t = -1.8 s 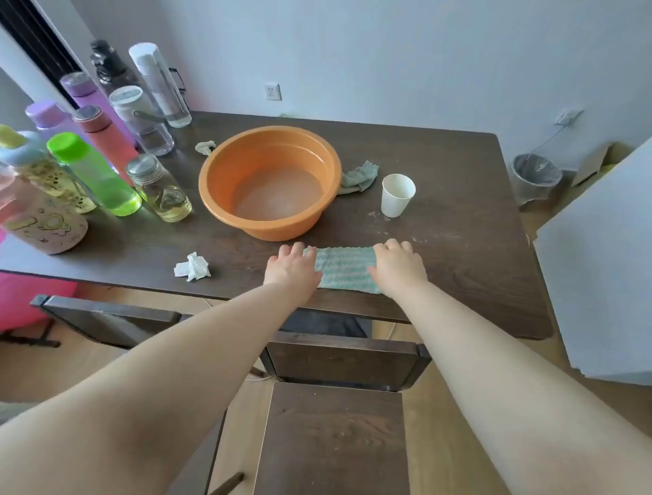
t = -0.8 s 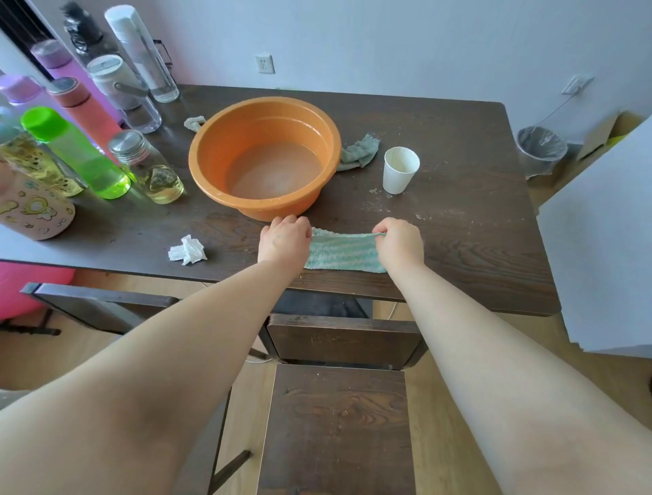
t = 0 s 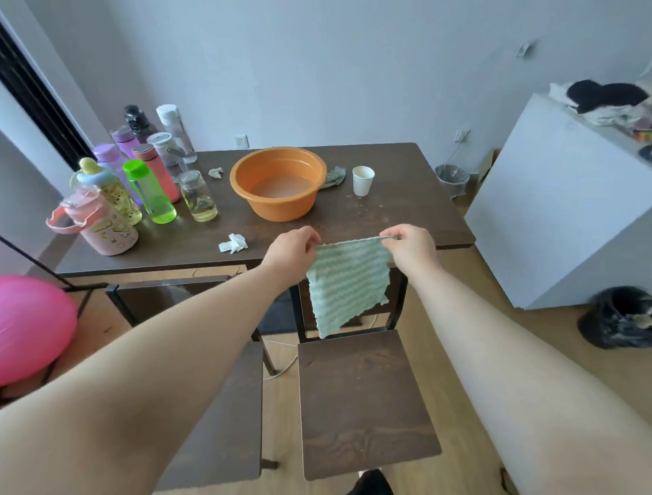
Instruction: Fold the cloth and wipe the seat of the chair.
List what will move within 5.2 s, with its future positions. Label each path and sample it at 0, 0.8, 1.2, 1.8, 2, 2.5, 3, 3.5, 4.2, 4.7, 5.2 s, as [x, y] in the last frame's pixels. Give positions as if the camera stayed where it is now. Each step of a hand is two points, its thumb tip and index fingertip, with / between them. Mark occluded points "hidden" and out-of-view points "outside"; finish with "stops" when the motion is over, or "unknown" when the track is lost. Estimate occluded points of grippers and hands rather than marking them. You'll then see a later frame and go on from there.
green and white striped cloth: [349, 281] [349, 349] [355, 381] [351, 405] [349, 404] [345, 405] [357, 390] [341, 404] [336, 397] [374, 338] [384, 335]
left hand: [308, 245]/[317, 242] [317, 334]/[322, 335] [328, 380]/[331, 381] [323, 397]/[325, 395] [321, 402]/[315, 395] [324, 408]/[318, 402] [339, 396]/[339, 391] [320, 408]/[323, 405] [314, 402]/[310, 398] [313, 386]/[300, 378] [303, 383]/[292, 378]
right hand: [387, 239]/[380, 235] [382, 331]/[378, 330] [383, 370]/[379, 369] [375, 388]/[374, 383] [370, 387]/[380, 386] [364, 399]/[368, 396] [360, 384]/[366, 375] [347, 400]/[351, 389] [334, 408]/[334, 393] [377, 340]/[378, 333] [384, 340]/[388, 333]

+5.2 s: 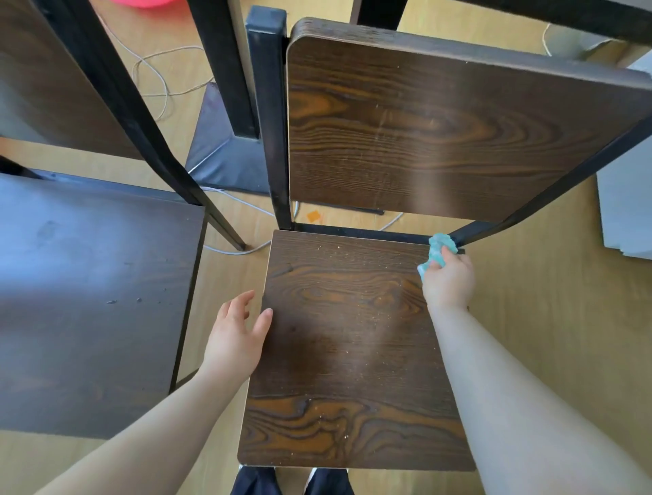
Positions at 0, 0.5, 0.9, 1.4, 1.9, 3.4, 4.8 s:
green and white striped cloth: [439, 252] [323, 245] [267, 343] [406, 304] [420, 275] [445, 323] [463, 272]
left hand: [268, 305]/[251, 286] [245, 316]/[229, 296] [239, 322]/[226, 304] [268, 312]/[256, 296] [262, 307]/[255, 294] [265, 324]/[259, 293] [263, 317]/[252, 288]
right hand: [437, 260]/[447, 249] [323, 249]/[326, 230] [275, 370]/[254, 350] [422, 317]/[414, 295] [421, 291]/[422, 267] [448, 356]/[442, 324] [468, 275]/[471, 273]

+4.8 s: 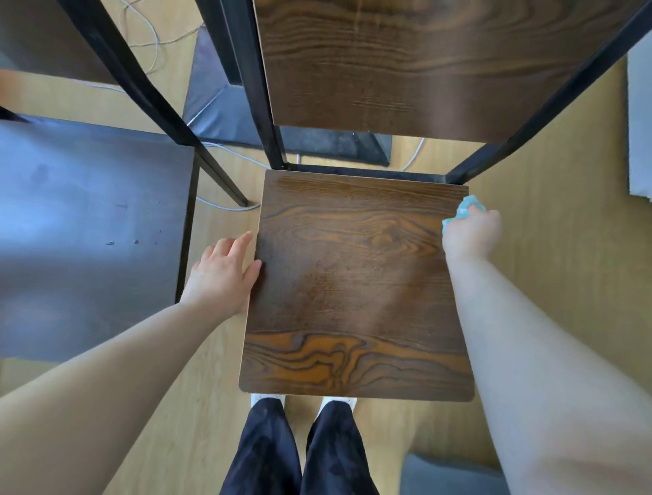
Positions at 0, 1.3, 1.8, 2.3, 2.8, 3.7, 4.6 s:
green and white striped cloth: [466, 210] [258, 362] [391, 275] [428, 299] [314, 432] [463, 351] [263, 380]
left hand: [258, 256]/[246, 230] [250, 259]/[243, 232] [278, 268]/[266, 239] [278, 268]/[266, 240] [275, 273]/[264, 245] [277, 272]/[267, 242] [266, 270]/[258, 239]
right hand: [471, 212]/[475, 212] [276, 388]/[249, 364] [410, 283]/[390, 267] [433, 325]/[422, 296] [324, 432]/[309, 413] [468, 391]/[466, 347] [277, 381]/[267, 358]

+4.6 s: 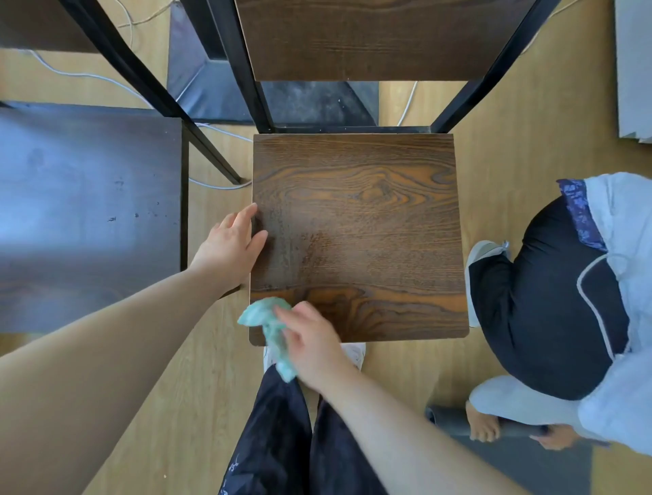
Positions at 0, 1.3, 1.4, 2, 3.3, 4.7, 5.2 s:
green and white striped cloth: [270, 329] [215, 362] [222, 351] [446, 170] [260, 233] [324, 269] [335, 225]
left hand: [263, 229]/[252, 202] [245, 226]/[232, 201] [245, 226]/[233, 201] [264, 212]/[250, 187] [232, 216]/[215, 192] [272, 225]/[262, 197] [311, 204]/[317, 215]
right hand: [283, 328]/[272, 310] [229, 377]/[212, 341] [239, 355]/[229, 325] [458, 160]/[459, 155] [263, 249]/[247, 229] [331, 257]/[319, 239] [345, 214]/[332, 199]

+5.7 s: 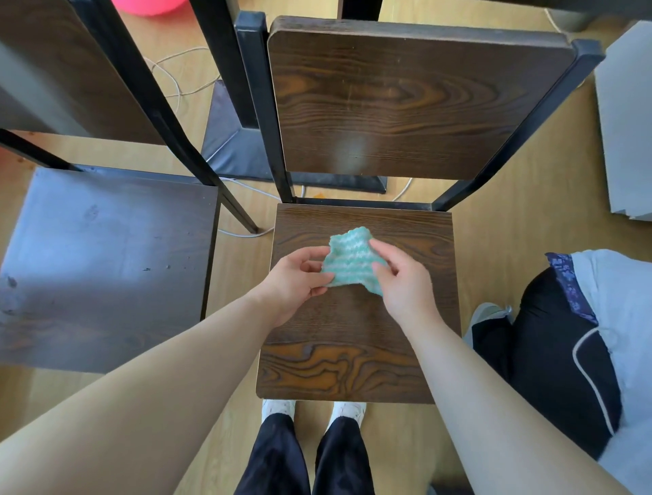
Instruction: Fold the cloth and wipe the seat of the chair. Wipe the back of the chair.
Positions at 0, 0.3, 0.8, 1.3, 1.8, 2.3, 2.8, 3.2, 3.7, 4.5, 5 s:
green and white striped cloth: [352, 261] [345, 276] [339, 281] [349, 292] [366, 285] [372, 289] [370, 296] [368, 297] [384, 283] [622, 14] [541, 42]
left hand: [330, 278]/[332, 254] [313, 286]/[312, 264] [302, 299]/[287, 282] [312, 310]/[318, 288] [336, 292]/[350, 283] [337, 285]/[350, 265] [348, 288]/[335, 273] [352, 296]/[341, 276] [350, 278]/[350, 264] [302, 258]/[302, 250] [300, 257]/[300, 234]
right hand: [377, 261]/[373, 238] [368, 284]/[378, 261] [377, 292]/[380, 293] [388, 305]/[387, 281] [347, 310]/[361, 286] [387, 297]/[382, 291] [381, 295]/[405, 282] [376, 292]/[378, 291] [394, 280]/[394, 267] outside [529, 57]/[560, 12]

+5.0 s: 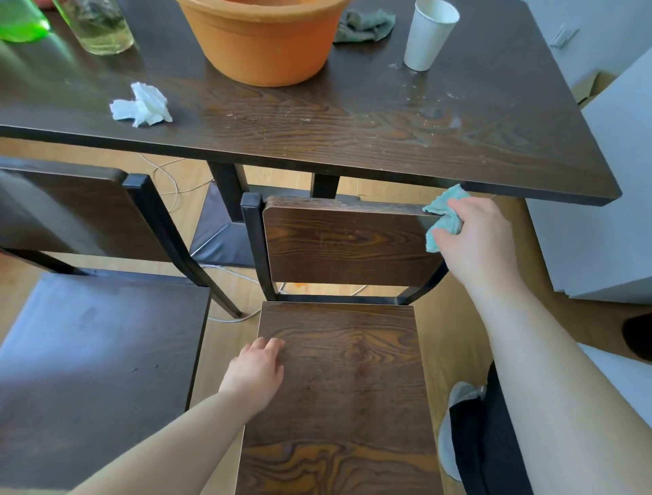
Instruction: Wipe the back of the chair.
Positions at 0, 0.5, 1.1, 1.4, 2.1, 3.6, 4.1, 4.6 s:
green and white striped cloth: [445, 214] [365, 206] [253, 202] [245, 195] [273, 253] [321, 245] [245, 237] [314, 280]
left hand: [282, 357]/[282, 334] [254, 375]/[257, 349] [234, 392]/[241, 364] [232, 400]/[240, 372] [270, 398]/[274, 371] [250, 404]/[254, 375] [238, 411]/[243, 383] [270, 399]/[272, 373]
right hand: [438, 224]/[454, 198] [362, 217]/[374, 189] [251, 205]/[258, 179] [236, 221]/[238, 187] [283, 276]/[264, 262] [321, 243]/[328, 236] [242, 255]/[239, 236] [315, 292]/[319, 258]

